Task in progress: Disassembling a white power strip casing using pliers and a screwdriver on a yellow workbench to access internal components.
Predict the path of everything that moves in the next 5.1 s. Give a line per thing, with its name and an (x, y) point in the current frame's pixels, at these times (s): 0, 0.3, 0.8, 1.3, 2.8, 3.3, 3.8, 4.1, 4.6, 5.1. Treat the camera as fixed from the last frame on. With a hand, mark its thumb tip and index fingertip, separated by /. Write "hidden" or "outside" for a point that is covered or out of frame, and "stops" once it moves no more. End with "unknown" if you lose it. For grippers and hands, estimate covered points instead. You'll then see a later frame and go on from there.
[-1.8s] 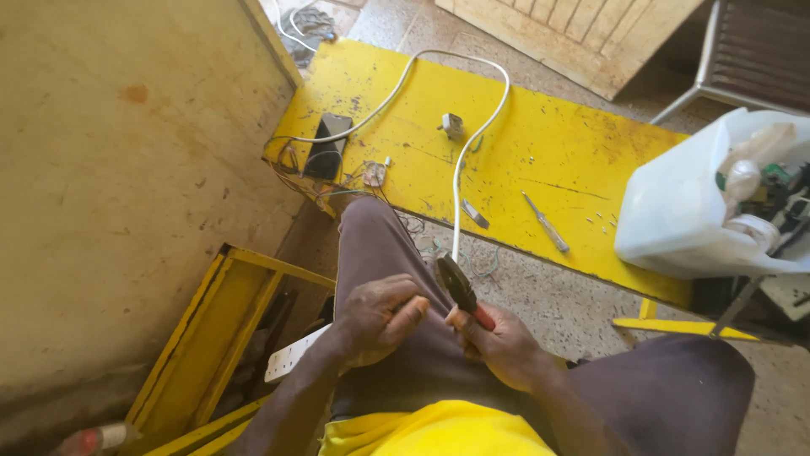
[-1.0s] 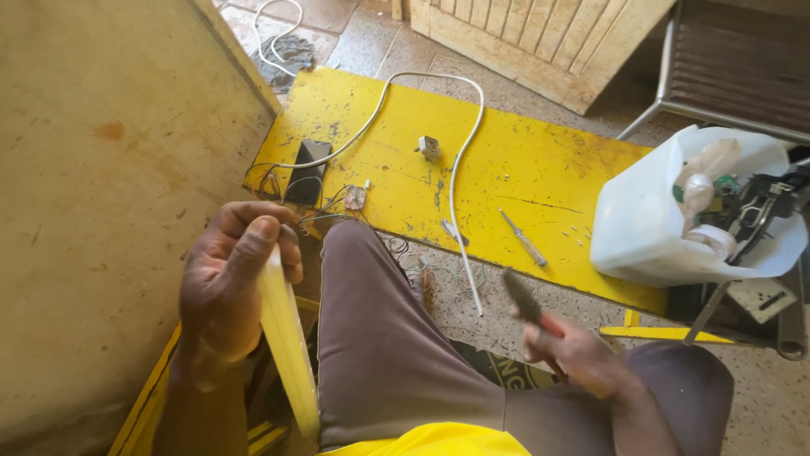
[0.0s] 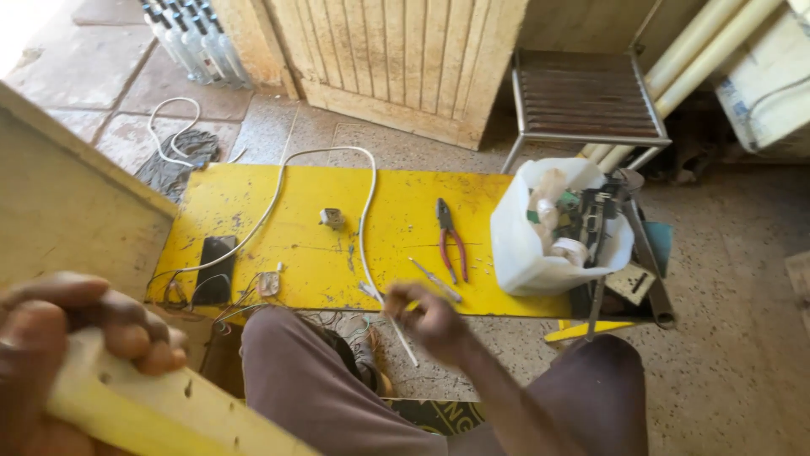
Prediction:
white power strip: (177, 413) (336, 336) (671, 220) (658, 204) (392, 247) stops
long white cable: (329, 148) (329, 148) (329, 148) (329, 148) (305, 148) (278, 158) (219, 38) outside outside outside
left hand: (39, 320)/(93, 296) (215, 225)/(243, 235) (354, 324)/(362, 304) (382, 334)/(385, 324) (338, 306)/(352, 318) (314, 290)/(329, 285) (180, 274)/(113, 262) (97, 245)/(128, 250) outside outside
right hand: (388, 305)/(384, 293) (450, 428)/(418, 380) (651, 281)/(667, 297) (627, 265)/(658, 281) (389, 280)/(415, 264) (333, 221)/(325, 237) (230, 326)/(215, 295) (324, 326)/(300, 292) (259, 316)/(247, 293) (203, 371)/(207, 357)

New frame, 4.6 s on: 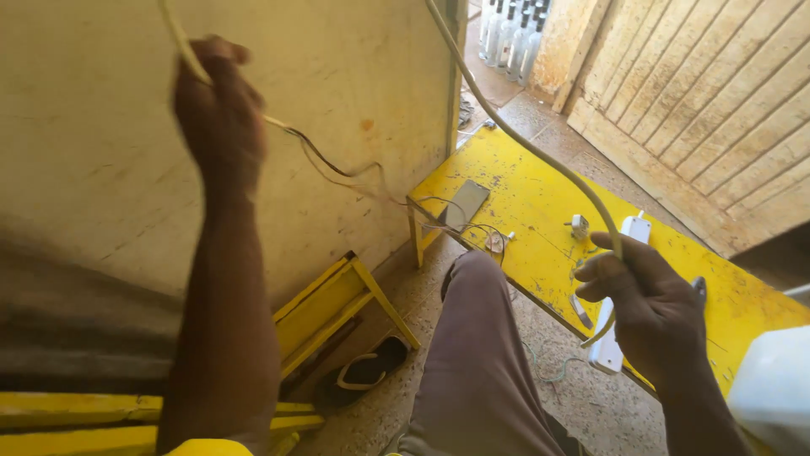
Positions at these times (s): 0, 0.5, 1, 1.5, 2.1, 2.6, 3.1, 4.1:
white power strip: (618, 298) (618, 298) (618, 298) (618, 298) (618, 298) (618, 298) (623, 291) (617, 352)
long white cable: (462, 70) (324, 206) (388, 246) (378, 313) (384, 287) stops
left hand: (214, 52)/(243, 58) (132, 140)/(147, 135) (305, 286)/(308, 272) (280, 302)/(296, 295) (367, 382)/(368, 386) (469, 289)/(464, 306) (620, 353)/(592, 353) (623, 433)/(613, 422)
right hand: (604, 261)/(592, 239) (487, 270)/(483, 264) (449, 348)/(445, 336) (358, 441)/(344, 430) (491, 363)/(480, 358) (664, 389)/(659, 390) (654, 374)/(664, 375) (647, 363)/(616, 375)

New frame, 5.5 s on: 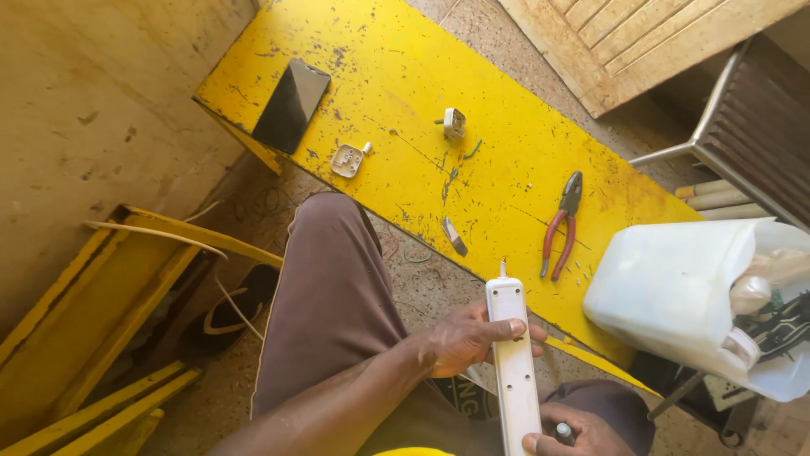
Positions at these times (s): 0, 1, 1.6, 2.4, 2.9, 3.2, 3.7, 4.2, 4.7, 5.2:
white power strip: (514, 374) (512, 372) (509, 374) (509, 372) (509, 377) (508, 376) (509, 377) (495, 370) stops
clear-handled screwdriver: (562, 432) (581, 325) (573, 282) (565, 294) (548, 281) (540, 281) (562, 290) (579, 284) (543, 290) (536, 286)
left hand: (525, 326)/(532, 321) (519, 315)/(520, 314) (520, 321)/(522, 315) (518, 319)/(525, 316) (518, 322)/(519, 301) (518, 321)/(516, 305) (524, 322)/(517, 307) (503, 294)/(501, 294) (507, 303)/(499, 287) (508, 303)/(498, 288)
right hand: (529, 439)/(521, 423) (567, 309)/(562, 307) (573, 273)/(568, 270) (524, 287)/(526, 282) (514, 286)/(518, 284) (514, 284)/(511, 283) (525, 289)/(515, 279) (559, 282)/(549, 264) (549, 290)/(551, 260) (538, 285)/(537, 257)

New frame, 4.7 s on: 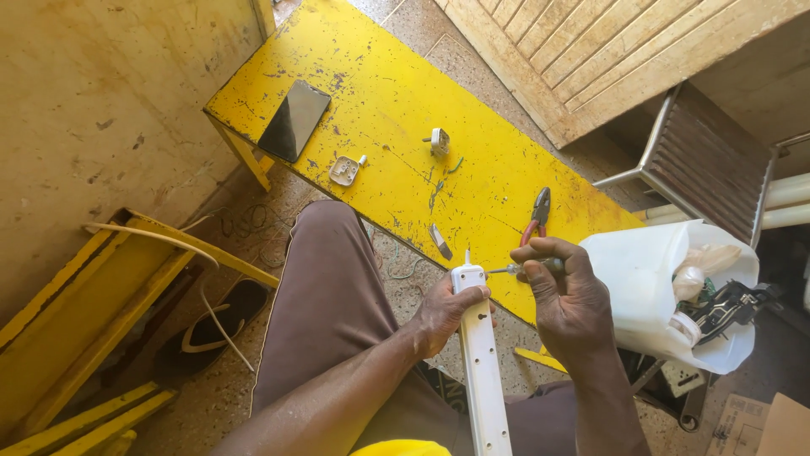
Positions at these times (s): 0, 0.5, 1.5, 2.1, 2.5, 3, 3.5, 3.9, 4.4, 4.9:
clear-handled screwdriver: (524, 267) (518, 266) (510, 270) (511, 267) (519, 271) (519, 269) (518, 268) (521, 275) (526, 285) (517, 275)
right hand: (529, 269)/(529, 244) (519, 268)/(518, 244) (502, 269)/(508, 239) (499, 270)/(507, 237) (505, 262)/(527, 245) (502, 259)/(524, 242) (497, 261)/(518, 246) (503, 271)/(533, 262) (505, 266)/(540, 280) (514, 277)/(523, 262)

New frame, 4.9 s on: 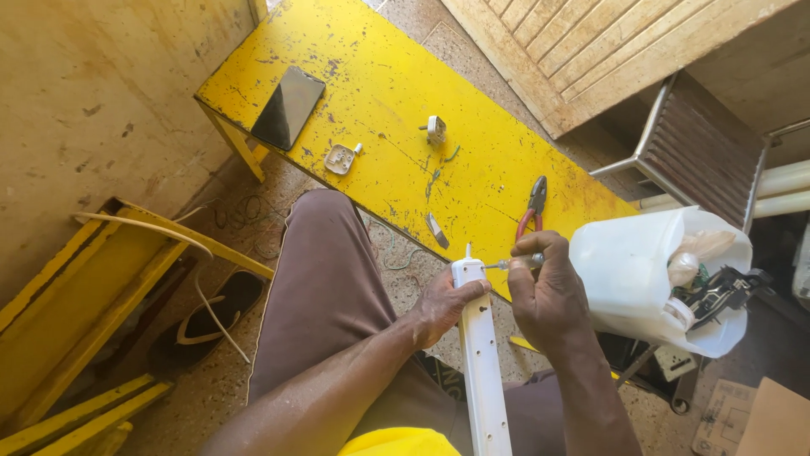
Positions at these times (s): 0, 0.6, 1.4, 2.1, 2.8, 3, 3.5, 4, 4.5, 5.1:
right hand: (513, 265)/(523, 249) (508, 255)/(523, 241) (531, 265)/(547, 251) (527, 273)/(543, 258) (530, 270)/(544, 256) (528, 271)/(544, 258) (516, 269)/(531, 254) (512, 262)/(536, 245) (518, 255)/(539, 233) (517, 262)/(533, 228)

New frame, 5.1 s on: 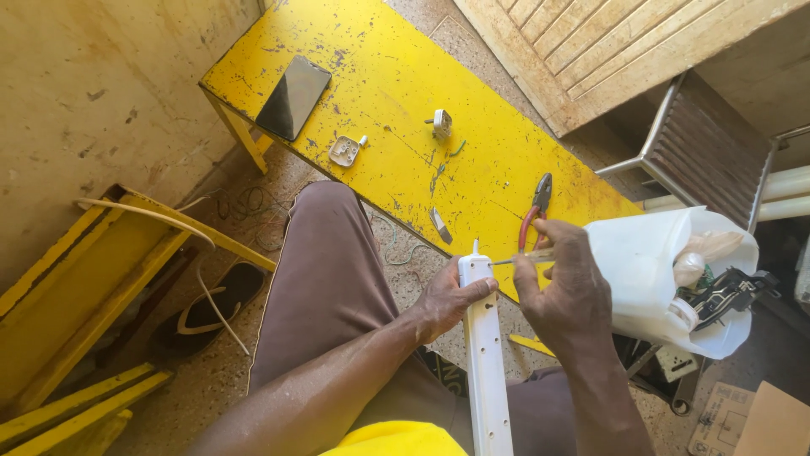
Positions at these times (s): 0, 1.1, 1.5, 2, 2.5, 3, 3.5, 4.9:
clear-handled screwdriver: (525, 258) (524, 256) (524, 257) (528, 256) (541, 265) stops
right hand: (521, 255)/(538, 222) (515, 242)/(530, 221) (510, 251)/(527, 235) (514, 246)/(534, 227) (539, 245)/(559, 252) (546, 249)/(567, 259) (555, 252)/(577, 262) (544, 252)/(565, 261)

